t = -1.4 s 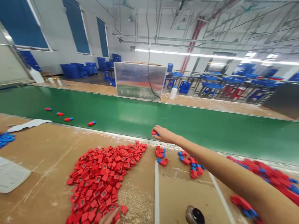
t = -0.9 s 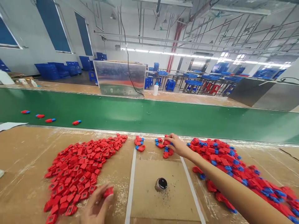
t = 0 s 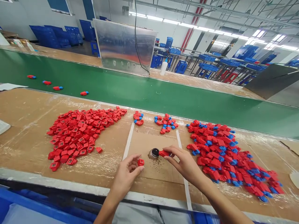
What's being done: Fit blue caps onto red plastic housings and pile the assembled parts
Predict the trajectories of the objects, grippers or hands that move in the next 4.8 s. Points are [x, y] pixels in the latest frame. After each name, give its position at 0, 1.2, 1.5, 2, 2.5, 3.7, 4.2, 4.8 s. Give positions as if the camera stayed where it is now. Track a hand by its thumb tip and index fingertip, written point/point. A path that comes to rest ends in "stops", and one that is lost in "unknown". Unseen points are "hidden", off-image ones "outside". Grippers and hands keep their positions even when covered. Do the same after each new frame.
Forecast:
red housing with blue cap: [164, 154] [155, 165] [152, 170] [191, 149] hidden hidden hidden hidden
red square plastic piece: [141, 162] [149, 169] [148, 172] [185, 150] hidden hidden hidden hidden
red housing with blue cap: hidden hidden hidden hidden hidden [169, 141] [165, 152] [163, 152]
red square plastic piece: hidden hidden hidden hidden [97, 145] [132, 161] [146, 166] [148, 167]
left hand: [143, 166]/[143, 156] [151, 172]/[153, 165] [150, 175]/[154, 170] unknown
right hand: [166, 156]/[162, 151] [157, 169]/[152, 162] [156, 172]/[151, 174] [198, 153]/[193, 149] [211, 124]/[208, 122] [171, 143]/[170, 143] [166, 153]/[163, 149] [163, 155]/[161, 151]

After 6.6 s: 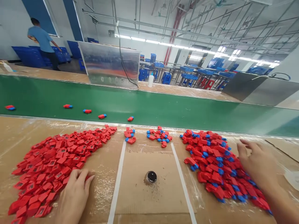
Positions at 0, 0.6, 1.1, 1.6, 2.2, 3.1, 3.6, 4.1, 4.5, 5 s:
red housing with blue cap: [131, 119] [133, 121] [164, 169] [160, 181] [153, 203] [227, 152] hidden hidden hidden hidden
red square plastic piece: hidden [101, 190] [142, 194] [150, 203] [148, 203] [219, 151] hidden hidden hidden hidden
red housing with blue cap: [102, 116] [102, 116] [102, 116] [102, 116] [102, 116] [102, 116] [102, 116] [132, 118] [155, 177] [157, 191]
red square plastic piece: hidden hidden hidden hidden hidden hidden [86, 175] [100, 181] [130, 194] [148, 197]
left hand: [90, 173]/[90, 172] [104, 190]/[106, 186] [146, 200]/[145, 191] [156, 212]/[155, 204] [153, 212]/[156, 199] [94, 183]/[90, 174] [90, 175]/[89, 173] [103, 180]/[107, 176] [131, 194]/[134, 185] [152, 205]/[152, 198]
right hand: [232, 142]/[227, 140] [133, 122]/[132, 119] [166, 166]/[160, 163] [163, 182]/[159, 177] [159, 205]/[155, 196] [224, 157]/[223, 155] [184, 123]/[180, 121] [140, 121]/[138, 119] [164, 172]/[158, 166] [164, 182]/[159, 178]

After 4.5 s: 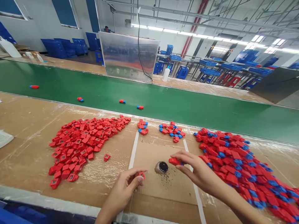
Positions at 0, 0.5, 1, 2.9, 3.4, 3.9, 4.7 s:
red housing with blue cap: [175, 161] [172, 169] [172, 171] hidden hidden hidden hidden
red square plastic piece: [142, 176] [158, 182] [158, 182] hidden hidden hidden hidden
red housing with blue cap: [140, 107] [140, 107] [140, 107] [140, 107] [163, 106] [166, 121] [180, 174]
red square plastic piece: [107, 157] [107, 157] [107, 157] [111, 155] [122, 163] [136, 166] [154, 180]
left hand: [143, 176]/[146, 170] [161, 189]/[162, 184] [160, 188]/[161, 183] [115, 156]/[114, 153] [125, 162]/[125, 165] [138, 167]/[142, 163] [159, 187]/[157, 179]
right hand: [176, 163]/[170, 157] [175, 171]/[170, 168] [174, 174]/[170, 169] [200, 117]/[197, 113] [166, 112]/[166, 111] [194, 157]/[185, 159] [175, 171]/[172, 165]

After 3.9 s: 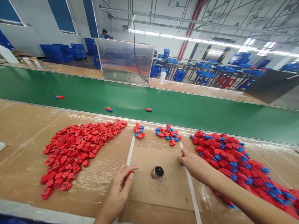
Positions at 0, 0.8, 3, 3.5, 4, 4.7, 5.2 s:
red housing with blue cap: [160, 127] [172, 182] hidden hidden hidden hidden hidden
red square plastic piece: [132, 172] [150, 188] hidden hidden hidden hidden hidden
red housing with blue cap: [149, 110] [149, 110] [149, 110] [171, 109] [176, 123] [172, 177] [168, 177]
red square plastic piece: hidden hidden hidden hidden [101, 158] [121, 172] [139, 184]
left hand: [133, 174]/[138, 169] [155, 194]/[153, 185] unknown
right hand: [191, 162]/[182, 164] [171, 177]/[168, 170] [258, 153]/[258, 151] [169, 109]/[170, 107] [176, 125]/[177, 123] [173, 176]/[168, 170] [170, 176]/[164, 171]

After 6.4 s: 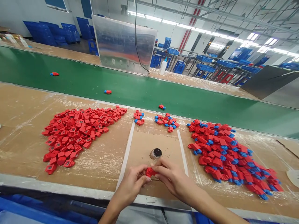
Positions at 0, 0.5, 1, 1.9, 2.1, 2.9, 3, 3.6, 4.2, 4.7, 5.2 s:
red housing with blue cap: [153, 170] [221, 140] hidden hidden hidden hidden hidden hidden hidden hidden hidden
red square plastic piece: [149, 172] [210, 138] hidden hidden hidden hidden hidden hidden hidden hidden hidden
red housing with blue cap: [162, 107] [162, 107] [162, 107] [174, 138] [168, 149] [166, 151] [165, 154] [156, 169] [221, 133] hidden hidden
red square plastic piece: hidden hidden hidden [129, 148] [136, 155] [150, 166] [151, 166] [151, 171] [210, 133] hidden hidden
red housing with blue cap: [108, 92] [108, 92] [108, 92] [108, 92] [108, 92] [108, 92] [108, 92] [108, 92] [108, 92] [108, 92] [141, 96]
left hand: [151, 177]/[155, 175] [125, 151]/[122, 140] unknown
right hand: [157, 173]/[150, 173] [218, 145]/[212, 141] [197, 106]/[196, 105] [174, 139]/[168, 135] [169, 150]/[164, 144] [165, 154]/[162, 151] [164, 157]/[161, 153] [157, 171]/[154, 171] [215, 138]/[211, 135] [199, 104]/[196, 105] [142, 99]/[144, 99]

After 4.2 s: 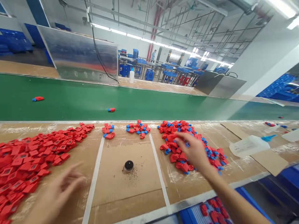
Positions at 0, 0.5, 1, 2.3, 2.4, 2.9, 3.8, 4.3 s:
red housing with blue cap: [111, 110] [111, 110] [110, 113] [128, 172] [127, 172] [116, 191] [128, 182] hidden
red square plastic piece: hidden hidden [55, 177] [121, 187] [123, 189] [122, 191] [126, 187] hidden
left hand: [82, 179]/[83, 169] [57, 164]/[58, 164] [59, 176]/[64, 173] [125, 192]/[127, 189] [126, 195]/[128, 187] [126, 196]/[130, 186] [121, 198]/[123, 183] [71, 157]/[67, 158]
right hand: [175, 141]/[173, 138] [162, 111]/[160, 112] [112, 114]/[115, 112] [135, 171]/[132, 170] [135, 171]/[131, 170] [129, 189]/[124, 185] [140, 177]/[135, 179] [200, 126]/[199, 127]

